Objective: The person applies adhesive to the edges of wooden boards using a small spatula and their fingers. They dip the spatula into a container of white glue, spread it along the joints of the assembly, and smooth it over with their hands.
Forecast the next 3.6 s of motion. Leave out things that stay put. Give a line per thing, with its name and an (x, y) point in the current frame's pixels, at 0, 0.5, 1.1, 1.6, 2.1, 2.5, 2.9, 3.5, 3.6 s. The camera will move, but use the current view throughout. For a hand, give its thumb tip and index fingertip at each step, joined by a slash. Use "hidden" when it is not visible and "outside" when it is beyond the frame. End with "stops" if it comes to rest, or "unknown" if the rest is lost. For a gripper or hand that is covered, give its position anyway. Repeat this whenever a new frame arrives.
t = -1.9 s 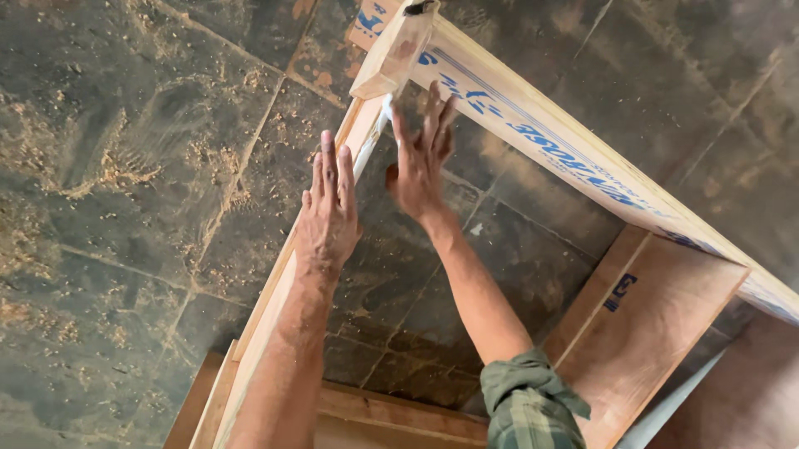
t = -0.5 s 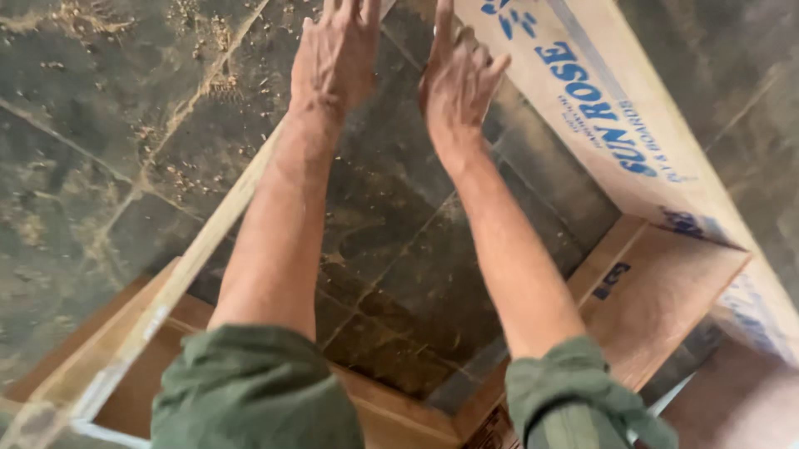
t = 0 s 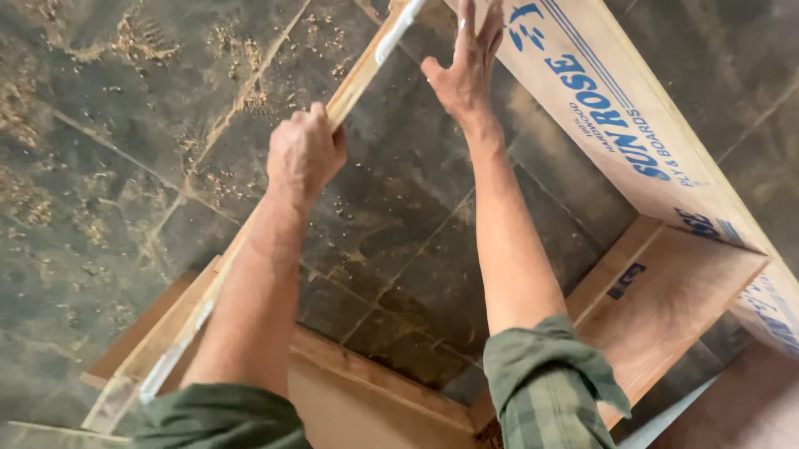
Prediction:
left hand: (335, 127)/(319, 127) (338, 125)/(321, 124) (338, 128)/(321, 125) (336, 127)/(322, 123) (339, 129)/(319, 110) (331, 130)/(311, 88) unknown
right hand: (429, 58)/outside (414, 36)/outside (426, 61)/outside (389, 109)/(390, 66) (365, 126)/(364, 68) (366, 138)/(362, 101) (375, 122)/(363, 93) (340, 184)/(324, 148) (342, 171)/(336, 133)

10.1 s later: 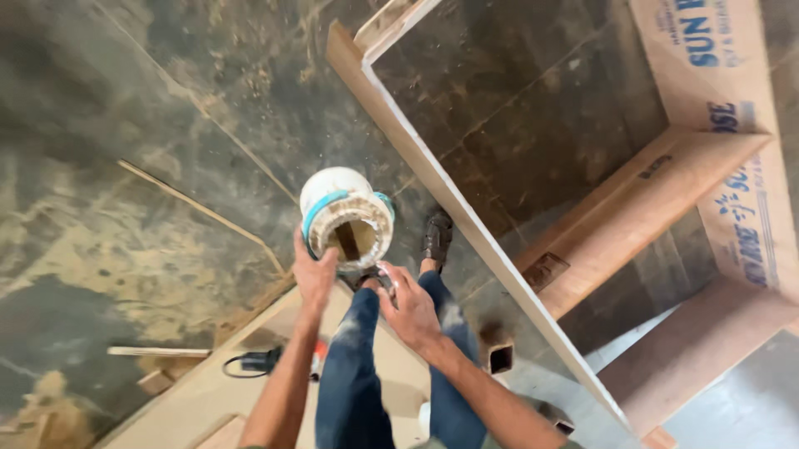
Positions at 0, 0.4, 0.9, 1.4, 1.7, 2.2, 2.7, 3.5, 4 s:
white glue container with teal handle: (346, 221) (425, 317) (654, 177) outside outside (652, 182) (561, 207) (544, 213) (544, 213)
flat glue spatula: (347, 239) hidden hidden hidden hidden hidden hidden (573, 195) (590, 203)
left hand: (331, 249)/(302, 224) (384, 364)/(334, 314) (619, 229)/(575, 168) outside outside (660, 173)/(675, 163) (577, 207)/(585, 212) (575, 192)/(565, 189) (605, 188)/(592, 190)
right hand: (381, 294)/(382, 264) (434, 377)/(433, 365) (639, 227)/(643, 219) outside outside (650, 196)/(656, 202) (578, 209)/(573, 220) (568, 175)/(544, 185) (567, 209)/(555, 230)

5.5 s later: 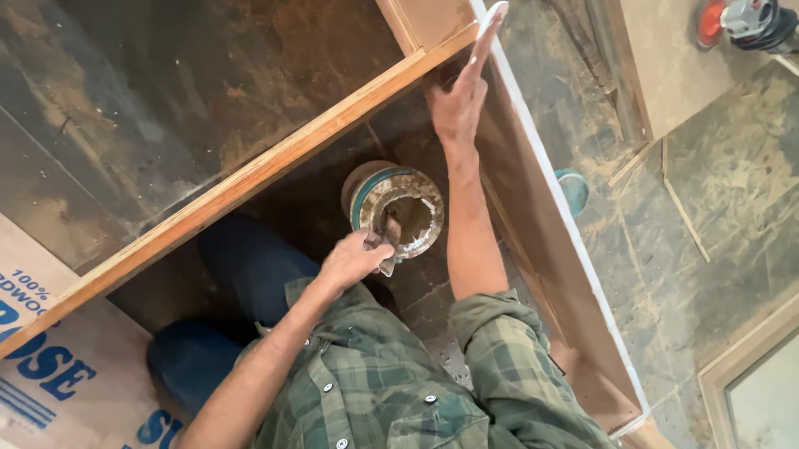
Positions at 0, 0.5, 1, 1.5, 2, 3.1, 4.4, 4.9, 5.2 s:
left hand: (389, 251)/(379, 247) (387, 250)/(382, 251) (387, 249)/(382, 250) (395, 239)/(375, 251) (255, 111)/(235, 106) (129, 152)/(148, 162) (23, 224)/(64, 235) outside/(35, 244) (43, 302)/(36, 281)
right hand: (431, 68)/(501, 14) (430, 81)/(495, 31) (404, 110)/(444, 51) (397, 115)/(420, 57) (350, 165)/(338, 124) (307, 199)/(293, 136) (207, 285)/(192, 216) (182, 280)/(160, 218) (228, 296)/(213, 261)

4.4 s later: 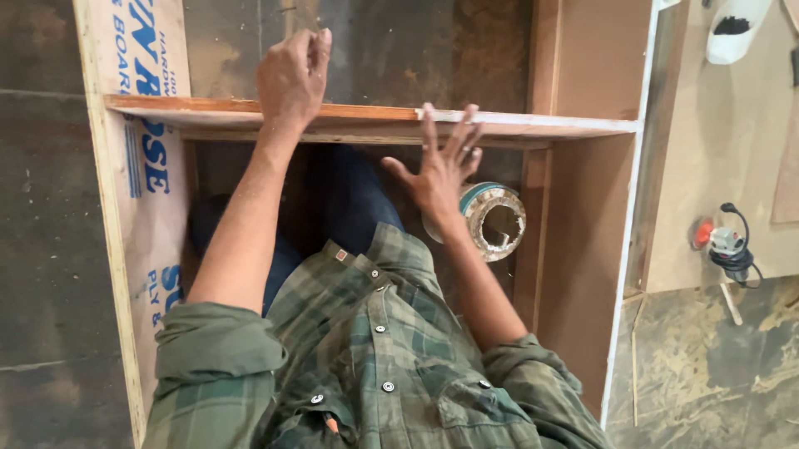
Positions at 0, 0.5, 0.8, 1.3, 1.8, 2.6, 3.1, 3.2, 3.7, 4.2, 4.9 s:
flat glue spatula: hidden hidden hidden hidden (516, 214) (480, 214) (491, 246) hidden hidden hidden hidden
left hand: (327, 32)/(319, 61) (322, 29)/(320, 50) (372, 76)/(374, 62) (511, 235)/(509, 233) (505, 199)/(491, 195) (454, 198)/(443, 201) (486, 248)/(492, 232) (455, 239)/(460, 223) (149, 132)/(139, 119) (128, 133)/(115, 119) (246, 108)/(233, 89)
right hand: (379, 165)/(424, 108) (376, 147)/(430, 90) (380, 186)/(418, 147) (557, 284)/(588, 281) (545, 266)/(569, 260) (506, 257)/(525, 239) (512, 245)/(547, 203) (463, 209)/(489, 157) (377, 151)/(366, 113) (340, 150)/(374, 107) (268, 165)/(292, 112)

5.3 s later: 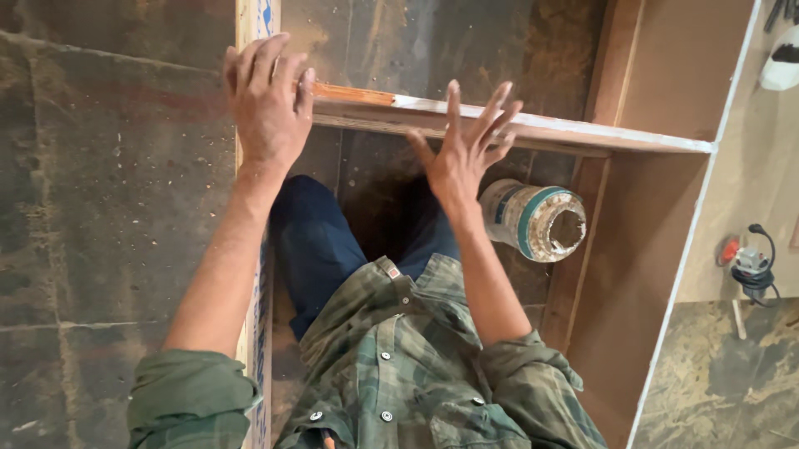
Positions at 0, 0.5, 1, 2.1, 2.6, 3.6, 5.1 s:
left hand: (307, 76)/(300, 60) (291, 78)/(281, 62) (260, 70)/(250, 55) (517, 192)/(528, 184) (575, 231)/(570, 227) (539, 196)/(528, 196) (232, 125)/(191, 110)
right hand: (402, 132)/(447, 86) (355, 132)/(383, 81) (298, 145)/(320, 85) (583, 249)/(618, 239) (584, 267)/(606, 261) (568, 250)/(594, 240) (308, 143)/(341, 91)

